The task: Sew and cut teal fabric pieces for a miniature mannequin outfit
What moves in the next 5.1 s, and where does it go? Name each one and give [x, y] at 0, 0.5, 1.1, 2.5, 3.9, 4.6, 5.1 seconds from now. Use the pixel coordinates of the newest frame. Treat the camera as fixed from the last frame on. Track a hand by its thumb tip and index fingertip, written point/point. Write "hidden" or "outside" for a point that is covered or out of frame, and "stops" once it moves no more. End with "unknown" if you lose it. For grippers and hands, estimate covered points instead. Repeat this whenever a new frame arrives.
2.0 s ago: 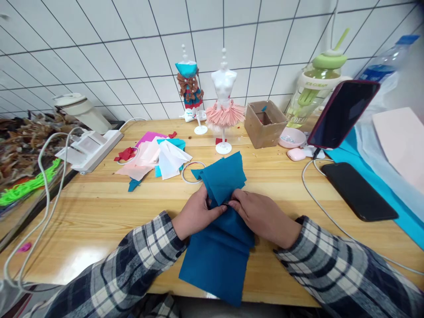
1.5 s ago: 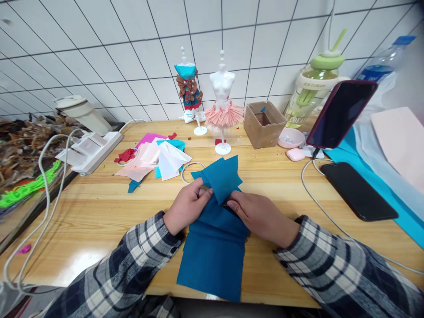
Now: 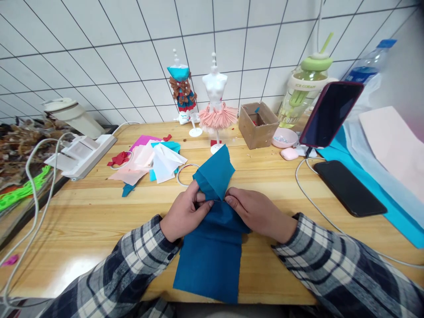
black thread snips: [221, 201] [219, 199] [218, 201] [217, 205] [217, 206] [252, 172] [263, 171]
left hand: [215, 204]/[214, 181] [213, 203]/[212, 181] [216, 205]/[213, 183] [217, 206]/[216, 189] [221, 211]/[221, 189] [207, 203]/[205, 194] [205, 198]/[206, 191]
right hand: [226, 198]/[231, 206] [227, 198]/[230, 205] [227, 199]/[231, 206] [224, 203]/[228, 209] [223, 206]/[226, 210] [246, 178]/[241, 167] [233, 166]/[229, 168]

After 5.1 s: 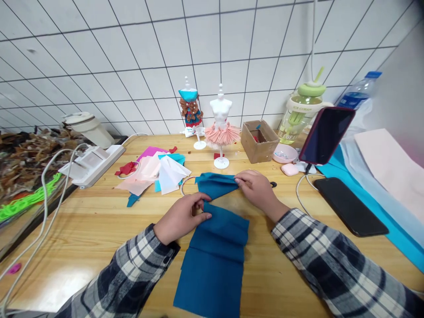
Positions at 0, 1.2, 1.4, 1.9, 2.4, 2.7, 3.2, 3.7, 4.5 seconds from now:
long teal fabric strip: [213, 261] [205, 244] [207, 259] [207, 256] [208, 258] [209, 251] [209, 251] [210, 251] [223, 255]
small teal fabric piece: [217, 184] [254, 161] [244, 167] [222, 217] [213, 208] [218, 198] [217, 203] [217, 204] [245, 200]
left hand: [209, 211]/[210, 204] [181, 192]/[184, 190] [197, 213]/[203, 214] [198, 200]/[200, 198] [195, 212]/[178, 194] [206, 206]/[206, 202] [199, 206]/[205, 200] [200, 206]/[203, 197] [221, 239]/[231, 229]
right hand: [236, 180]/[233, 182] [279, 174]/[272, 168] [247, 196]/[238, 194] [235, 217]/[224, 212] [236, 209]/[233, 210] [242, 205]/[237, 208] [240, 213]/[234, 199] [237, 204]/[248, 215] [274, 177]/[257, 173]

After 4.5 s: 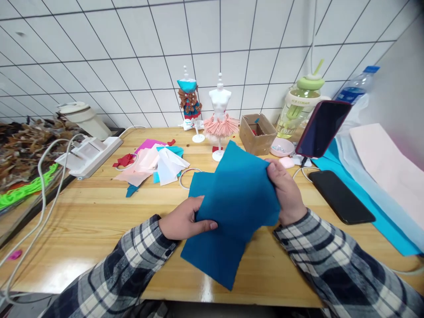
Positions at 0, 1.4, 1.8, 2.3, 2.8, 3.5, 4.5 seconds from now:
long teal fabric strip: [220, 238] [194, 232] [201, 240] [206, 235] [208, 230] [216, 249] [210, 229]
small teal fabric piece: [242, 187] [220, 203] [223, 200] [224, 194] [219, 182] [223, 213] [213, 182]
left hand: [219, 225]/[228, 216] [204, 192]/[211, 201] [220, 204]/[221, 195] [210, 203]/[214, 190] [211, 190]/[213, 179] [215, 205]/[217, 180] [205, 191]/[208, 177]
right hand: [270, 165]/[254, 162] [224, 259]/[218, 266] [213, 307]/outside [212, 297]/[207, 306] [208, 291]/[204, 301] [230, 206]/[229, 202] [260, 182]/[257, 180]

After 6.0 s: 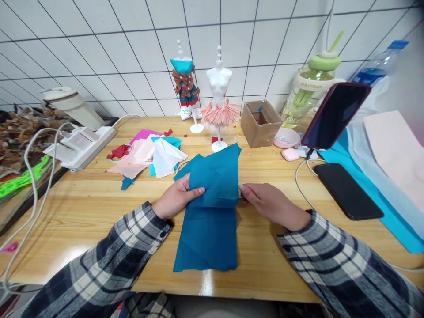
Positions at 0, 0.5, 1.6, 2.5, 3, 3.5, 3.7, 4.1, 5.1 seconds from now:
left hand: [206, 189]/[210, 175] [207, 191]/[209, 172] [210, 191]/[203, 162] [211, 193]/[203, 160] [211, 193]/[203, 160] [212, 193]/[204, 159] [213, 194]/[205, 161] stops
right hand: [240, 187]/[247, 202] [241, 186]/[247, 202] [241, 185]/[248, 200] [242, 184]/[250, 200] [244, 183]/[251, 199] [244, 184]/[250, 200] [241, 186]/[247, 202] [241, 186]/[247, 200] [242, 185]/[247, 190]

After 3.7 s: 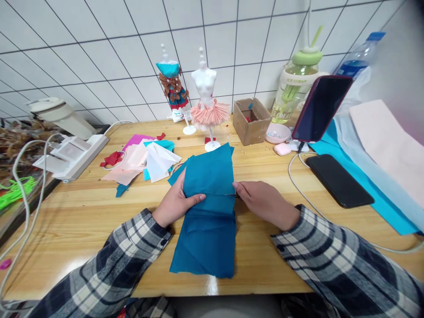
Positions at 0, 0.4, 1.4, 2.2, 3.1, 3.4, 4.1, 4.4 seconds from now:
left hand: [207, 194]/[198, 162] [209, 195]/[199, 164] [210, 195]/[198, 162] [210, 192]/[197, 159] [209, 193]/[193, 158] [210, 194]/[194, 158] [212, 194]/[194, 159] [210, 193]/[190, 157]
right hand: [234, 184]/[242, 199] [235, 184]/[242, 198] [236, 183]/[241, 188] stops

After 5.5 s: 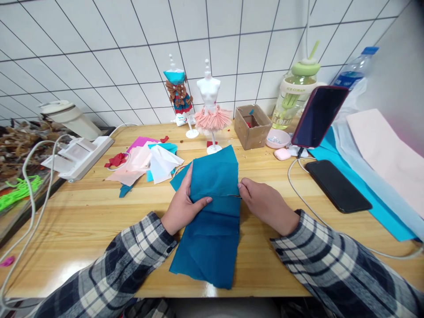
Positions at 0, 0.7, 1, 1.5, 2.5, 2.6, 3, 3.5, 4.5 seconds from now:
long teal fabric strip: [209, 234] [210, 234] [215, 235] [215, 227] [216, 231] [216, 231] [215, 233] stops
black thread snips: [234, 196] [233, 196] [232, 194] [239, 188] [233, 196] stops
left hand: [213, 196]/[195, 161] [214, 197]/[195, 162] [206, 188]/[202, 175] [179, 186]/[210, 188] [212, 197]/[214, 187] stops
right hand: [239, 185]/[243, 193] [239, 186]/[243, 193] [238, 183]/[241, 190] [243, 177]/[247, 189] [237, 185]/[240, 189] stops

